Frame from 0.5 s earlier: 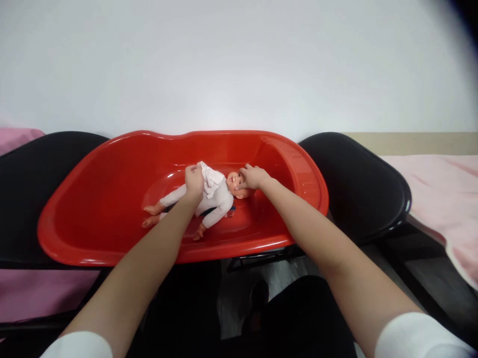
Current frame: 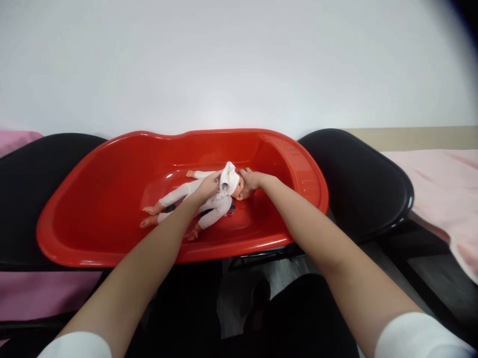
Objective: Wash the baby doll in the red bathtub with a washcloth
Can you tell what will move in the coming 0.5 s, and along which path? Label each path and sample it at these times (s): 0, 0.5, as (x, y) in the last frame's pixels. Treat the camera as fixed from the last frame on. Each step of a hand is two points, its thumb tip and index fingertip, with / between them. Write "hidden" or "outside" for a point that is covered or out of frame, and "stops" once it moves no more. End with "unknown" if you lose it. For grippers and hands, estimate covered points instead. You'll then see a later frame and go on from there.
left hand: (225, 184)/(230, 172) (226, 189)/(226, 185)

